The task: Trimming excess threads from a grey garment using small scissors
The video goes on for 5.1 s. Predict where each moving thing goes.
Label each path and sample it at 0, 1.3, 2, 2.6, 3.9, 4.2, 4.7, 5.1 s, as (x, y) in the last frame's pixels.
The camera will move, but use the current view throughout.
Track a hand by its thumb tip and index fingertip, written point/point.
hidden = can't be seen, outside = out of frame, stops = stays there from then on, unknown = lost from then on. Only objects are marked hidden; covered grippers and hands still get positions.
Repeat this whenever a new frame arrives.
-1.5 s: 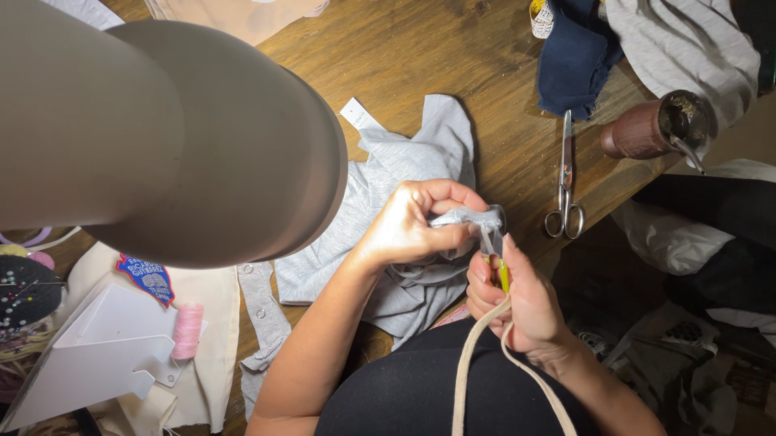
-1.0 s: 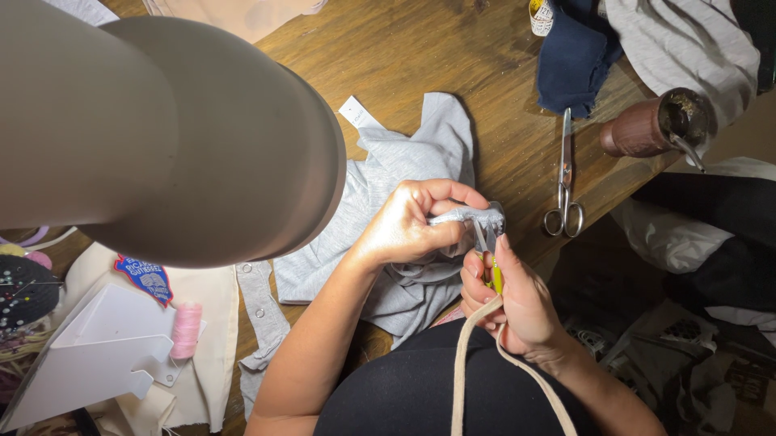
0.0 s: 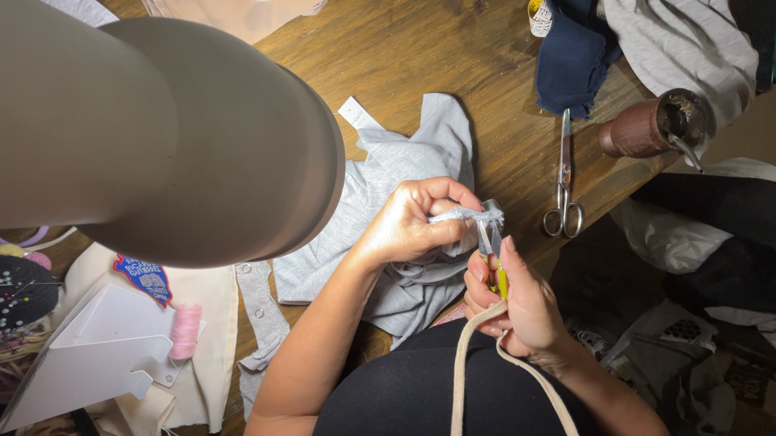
small yellow-handled thread snips: (496, 265) (509, 212) (508, 235) (507, 234) (501, 244) (503, 246) (504, 251) (501, 252)
left hand: (469, 225)/(477, 215) (478, 238)/(484, 215) (461, 223)/(465, 217) (456, 217)/(462, 213) (466, 245)/(470, 226) (469, 245)/(472, 231) (473, 249)/(477, 235) (473, 249)/(479, 239)
right hand: (508, 237)/(481, 280) (490, 223)/(483, 224) (512, 230)/(489, 246) (512, 230)/(495, 252) (507, 236)/(486, 258) (509, 237)/(493, 269) (503, 238)/(494, 279) (496, 241)/(495, 282)

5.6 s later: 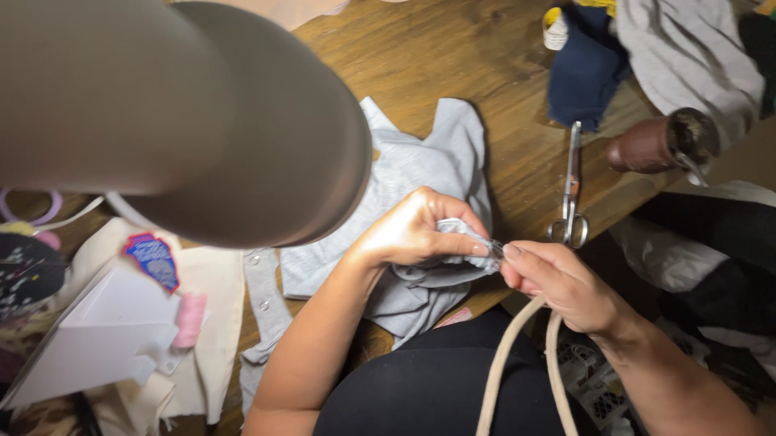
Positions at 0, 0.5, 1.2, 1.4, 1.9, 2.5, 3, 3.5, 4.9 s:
small yellow-handled thread snips: (510, 257) (515, 262) (515, 266) (513, 267) (518, 268) (515, 269) (525, 275) (523, 285) (520, 291)
left hand: (488, 253)/(491, 238) (490, 261)/(495, 246) (482, 257)/(489, 252) (484, 257)/(491, 252) (488, 263)/(495, 252) (488, 264)/(497, 255) (492, 270)/(500, 254) (492, 268)/(502, 264) (507, 292)/(509, 273)
right hand: (510, 247)/(508, 287) (511, 250)/(519, 289) (515, 254)/(515, 295) (512, 253)/(513, 294) (516, 257)/(521, 298) (513, 258)/(519, 302) (513, 279)/(518, 289) (509, 291)/(517, 282) (519, 279)/(517, 318)

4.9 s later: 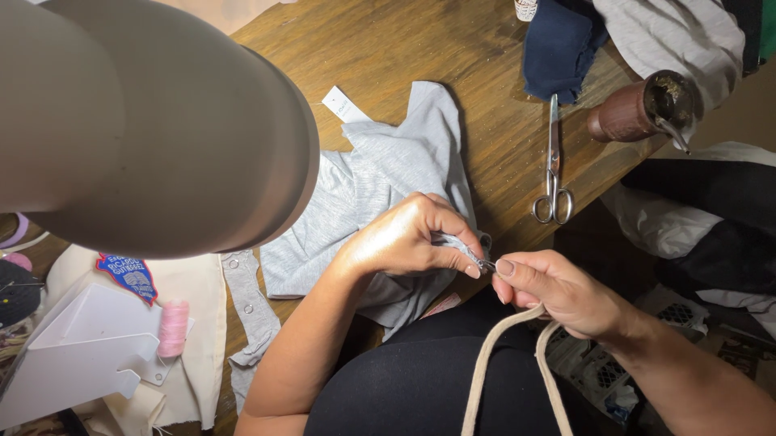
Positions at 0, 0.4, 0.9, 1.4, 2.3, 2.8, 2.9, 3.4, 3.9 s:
light grey garment: (404, 260) (403, 260) (402, 260) (399, 265) (400, 261) (400, 250) (402, 247) (409, 237) (408, 228)
small yellow-handled thread snips: (503, 272) (505, 283) (505, 279) (506, 282) (509, 240) (494, 225) (508, 216) (548, 203) (524, 190)
left hand: (485, 277)/(487, 257) (483, 280)/(487, 261) (479, 268)/(483, 254) (476, 272)/(480, 263) (457, 249)/(460, 233) (440, 214)/(435, 219) (436, 214)/(434, 211) (426, 219)/(426, 185) (426, 179)/(429, 154)
right hand: (501, 261)/(502, 300) (495, 260)/(498, 304) (500, 255)/(502, 302) (494, 257)/(505, 302) (472, 252)/(482, 240) (454, 250)/(467, 219) (462, 237)/(476, 222) (505, 218)/(514, 213) (487, 201)/(493, 201)

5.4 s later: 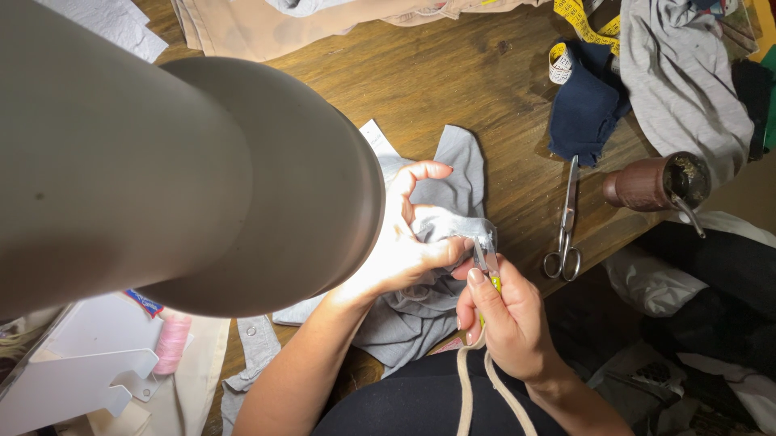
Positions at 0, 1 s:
left hand: (465, 241)/(447, 176) (483, 242)/(469, 201)
right hand: (476, 274)/(458, 280) (515, 279)/(470, 292)

